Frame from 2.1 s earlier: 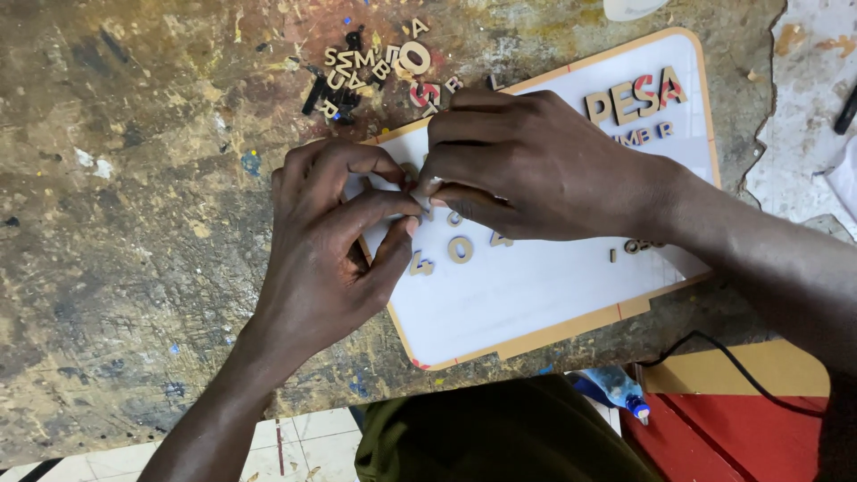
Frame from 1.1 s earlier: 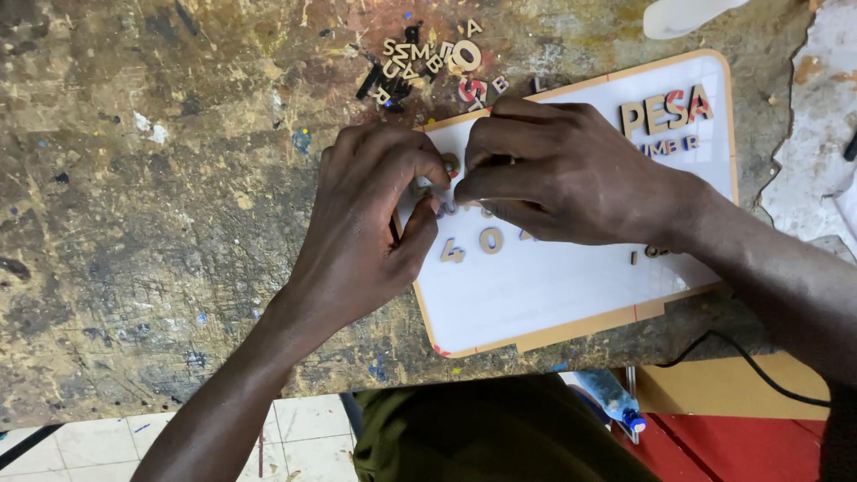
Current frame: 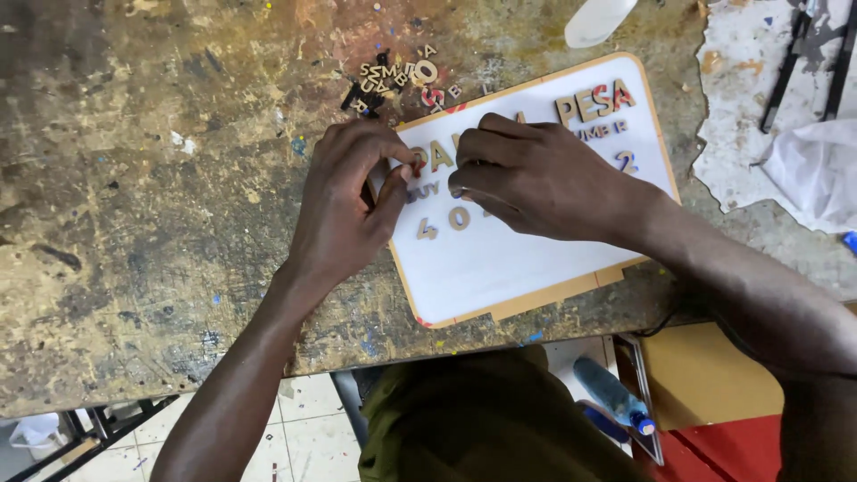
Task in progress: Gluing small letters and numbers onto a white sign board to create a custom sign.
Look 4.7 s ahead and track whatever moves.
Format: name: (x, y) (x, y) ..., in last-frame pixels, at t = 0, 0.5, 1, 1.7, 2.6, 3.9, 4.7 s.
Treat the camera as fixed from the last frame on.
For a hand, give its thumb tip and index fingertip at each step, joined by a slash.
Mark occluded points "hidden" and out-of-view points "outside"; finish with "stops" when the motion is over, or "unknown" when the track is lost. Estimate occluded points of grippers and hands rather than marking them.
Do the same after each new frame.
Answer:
small wooden letter G: (457, 190) (482, 140) (467, 151) (470, 163) (470, 185) (467, 238) (470, 196)
left hand: (400, 168)/(412, 161) (479, 149)/(472, 148) (460, 160)/(453, 145) (462, 170)/(463, 158) (462, 192)/(462, 171) (470, 244)/(459, 197) (457, 198)/(444, 173)
right hand: (467, 189)/(461, 182) (491, 137)/(485, 130) (481, 152)/(473, 140) (486, 159)/(475, 160) (484, 172)/(478, 171) (482, 228)/(482, 231) (496, 176)/(488, 180)

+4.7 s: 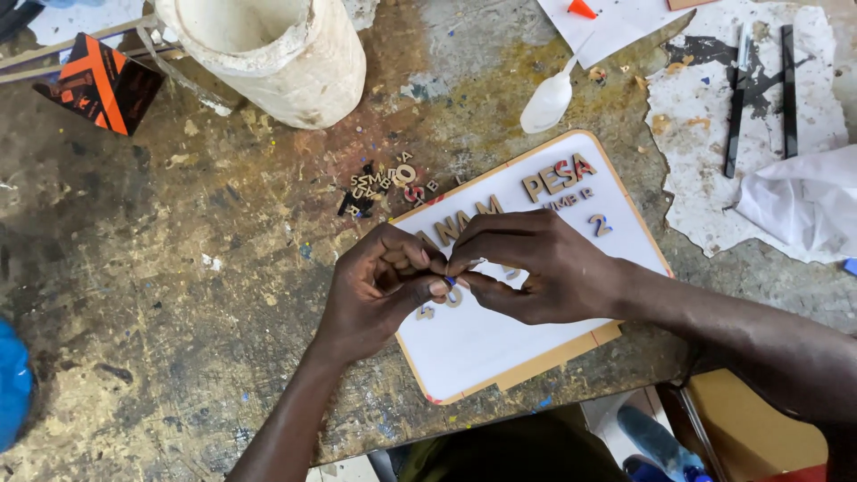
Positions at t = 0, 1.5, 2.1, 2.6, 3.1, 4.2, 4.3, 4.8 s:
white plastic glue bottle: (548, 102) (548, 102) (548, 102) (548, 102) (549, 96) (514, 184) stops
small wooden letter G: (450, 280) (444, 266) (437, 253) (437, 252) (434, 252) (397, 239) stops
left hand: (441, 282)/(426, 262) (443, 276)/(432, 267) (441, 266)/(432, 248) (439, 263)/(431, 248) (434, 261)/(437, 247) (402, 245)/(391, 236) (402, 244)/(390, 238) (403, 247)/(398, 239)
right hand: (463, 267)/(454, 273) (466, 267)/(463, 271) (505, 133)/(533, 152) (637, 46)/(691, 50) (537, 118)/(537, 82) (500, 204)/(512, 192) stops

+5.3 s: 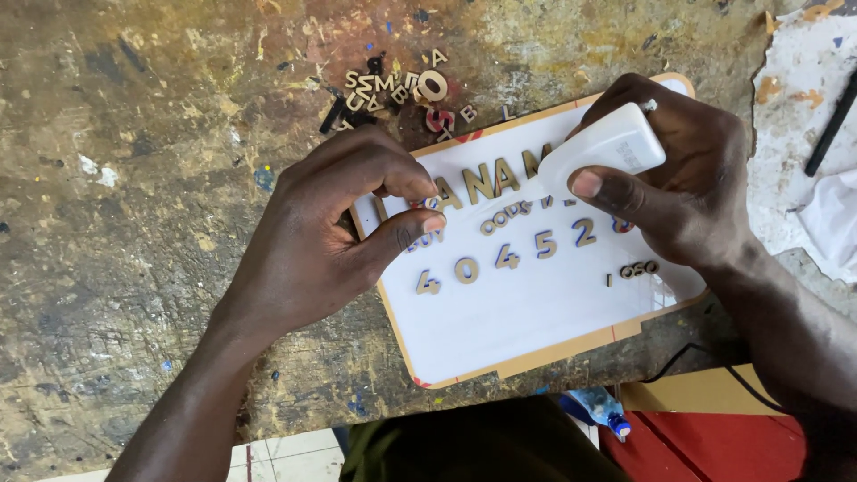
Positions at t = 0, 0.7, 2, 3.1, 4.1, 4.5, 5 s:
white plastic glue bottle: (604, 151) (601, 152) (610, 149) (622, 30) stops
small wooden letter G: (434, 204) (434, 204) (439, 209) (456, 229) (492, 245) (487, 237) (486, 236)
left hand: (437, 214)/(426, 199) (442, 215)/(432, 201) (447, 218)/(436, 204) (458, 246)/(450, 223) (487, 253)/(473, 237) (487, 249)/(464, 198) (485, 247)/(468, 203)

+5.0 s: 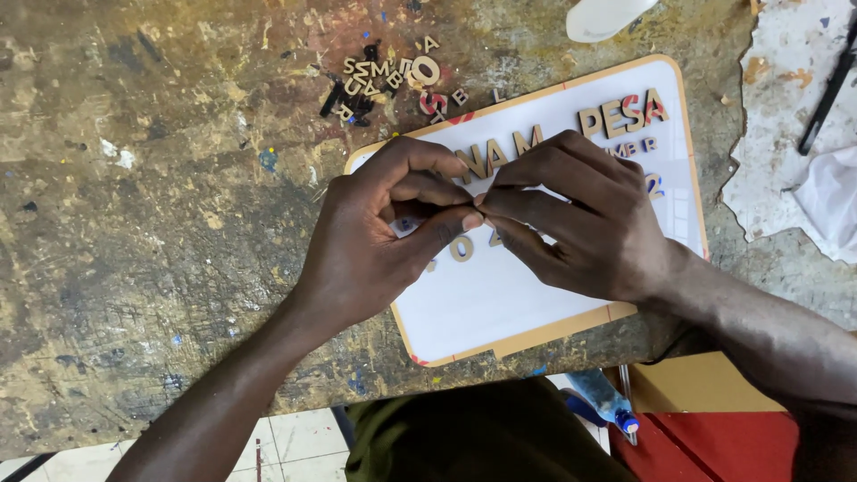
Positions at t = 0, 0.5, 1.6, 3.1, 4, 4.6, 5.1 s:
small wooden letter G: (477, 208) (454, 211) stops
left hand: (477, 219)/(460, 177) (427, 186)/(415, 174) (423, 204)/(424, 189) (431, 205)/(429, 187) (431, 207)/(430, 189) (435, 206)/(432, 192) (444, 204)/(446, 194)
right hand: (485, 211)/(490, 203) (457, 204)/(460, 204) (454, 207)/(448, 194) (463, 202)/(463, 197) (458, 201)/(456, 201) (488, 194)/(484, 187) (484, 204)/(491, 201)

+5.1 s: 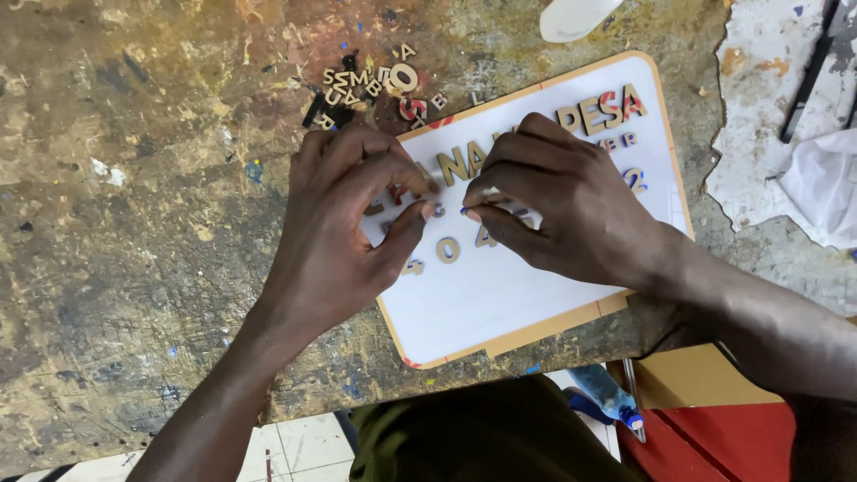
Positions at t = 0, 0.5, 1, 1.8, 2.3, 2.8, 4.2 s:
small wooden letter O: (466, 210) (467, 218) (469, 217) (472, 207) (471, 220) (477, 226) (477, 217)
left hand: (425, 206)/(426, 196) (456, 218)/(456, 213) (458, 233)/(454, 219) (461, 220)/(462, 208) (465, 227)/(460, 220) (469, 236)/(466, 227) (467, 231)/(461, 217)
right hand: (464, 204)/(472, 202) (474, 226)/(473, 218) (471, 223)/(483, 203) (479, 202)/(485, 197) (481, 220)/(487, 209) (489, 215)/(490, 207) (490, 218)/(491, 202)

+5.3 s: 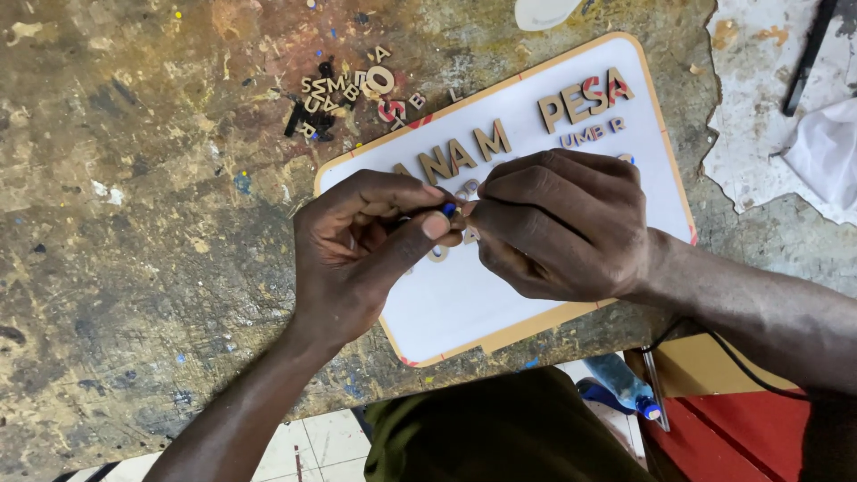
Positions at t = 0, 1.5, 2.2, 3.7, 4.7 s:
white plastic glue bottle: (546, 9) (546, 9) (573, 39) (552, 106) (542, 117)
small wooden letter O: (449, 209) (438, 199) (376, 162) (387, 167) (390, 169)
left hand: (441, 224)/(435, 201) (435, 210)/(439, 188) (371, 173)/(371, 154) (376, 176)/(387, 151) (381, 176)/(390, 155)
right hand: (475, 216)/(473, 205) (551, 36)/(574, 13) (573, 79)/(564, 40) (526, 138)/(537, 95) (522, 154)/(528, 103)

